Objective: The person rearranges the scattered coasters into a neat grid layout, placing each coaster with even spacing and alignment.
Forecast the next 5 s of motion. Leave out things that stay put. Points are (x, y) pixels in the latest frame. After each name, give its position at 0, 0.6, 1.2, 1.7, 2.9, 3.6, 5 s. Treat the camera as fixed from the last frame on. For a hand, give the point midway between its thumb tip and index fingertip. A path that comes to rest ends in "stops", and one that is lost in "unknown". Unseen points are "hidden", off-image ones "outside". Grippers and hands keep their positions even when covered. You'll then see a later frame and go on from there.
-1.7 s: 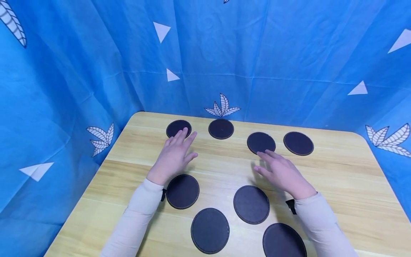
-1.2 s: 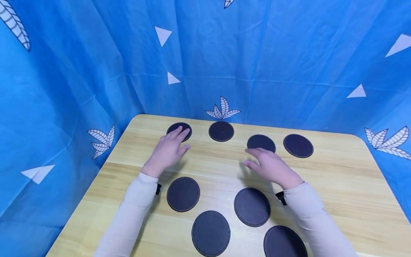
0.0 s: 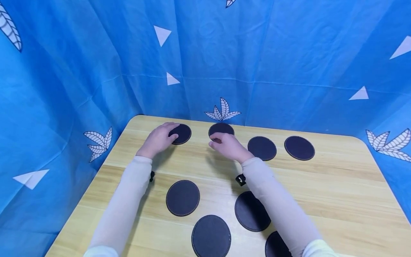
round black coaster: (179, 134) (179, 134) (179, 133) (180, 132) (182, 132) (182, 142) (184, 155)
left hand: (175, 129) (169, 129) (168, 130) (165, 131) (170, 131) (170, 140) (173, 151)
right hand: (206, 140) (195, 134) (189, 131) (188, 130) (189, 130) (189, 140) (190, 152)

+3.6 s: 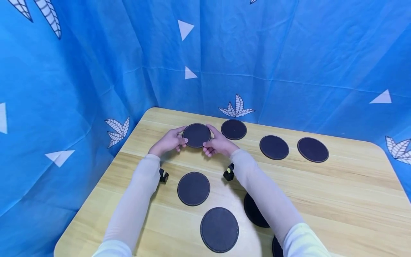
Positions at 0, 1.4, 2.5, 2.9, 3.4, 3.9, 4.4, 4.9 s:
round black coaster: (196, 136) (197, 148) stops
left hand: (184, 133) (186, 144) (183, 145) (178, 149) (177, 164) (179, 176) (179, 178) (182, 180)
right hand: (202, 134) (203, 146) (207, 146) (214, 148) (213, 159) (211, 178) (207, 188) (206, 184)

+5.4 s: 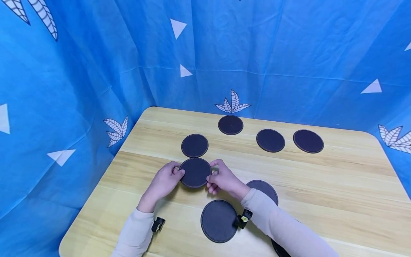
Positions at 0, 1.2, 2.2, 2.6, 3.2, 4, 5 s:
round black coaster: (195, 173) (203, 161) (207, 157) (208, 155) (212, 153) (219, 150) (224, 148)
left hand: (181, 169) (191, 156) (195, 151) (196, 150) (200, 147) (208, 143) (213, 145)
right hand: (205, 173) (211, 160) (215, 155) (217, 154) (220, 152) (227, 149) (232, 147)

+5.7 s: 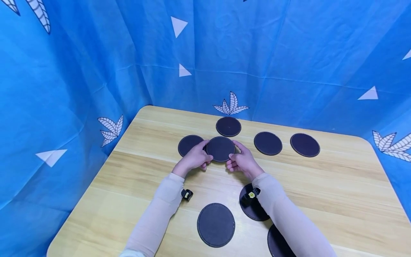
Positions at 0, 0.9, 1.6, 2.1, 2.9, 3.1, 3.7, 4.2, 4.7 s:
left hand: (208, 148) (208, 149) (208, 150) (208, 149) (209, 151) (208, 151) (209, 152) (206, 167) (199, 195)
right hand: (228, 148) (227, 149) (228, 151) (228, 152) (239, 154) (234, 156) (232, 157) (232, 175) (231, 209)

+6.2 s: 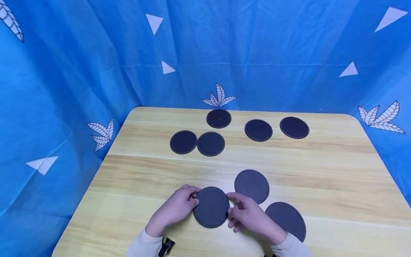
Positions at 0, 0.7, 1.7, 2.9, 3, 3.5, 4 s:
round black coaster: (211, 207) (211, 204) (214, 185) (224, 169) (225, 167) (228, 160) (231, 155)
left hand: (197, 197) (202, 191) (200, 175) (208, 164) (209, 162) (212, 155) (216, 150)
right hand: (224, 204) (224, 201) (227, 182) (238, 166) (238, 163) (242, 156) (245, 150)

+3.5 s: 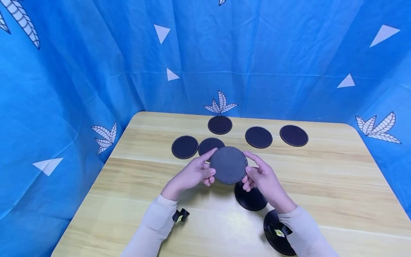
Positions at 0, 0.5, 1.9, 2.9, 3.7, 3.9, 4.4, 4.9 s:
round black coaster: (229, 165) (232, 160) (238, 154) stops
left hand: (214, 159) (218, 154) (224, 149) (224, 148) (229, 148) stops
right hand: (243, 161) (246, 155) (251, 151) stops

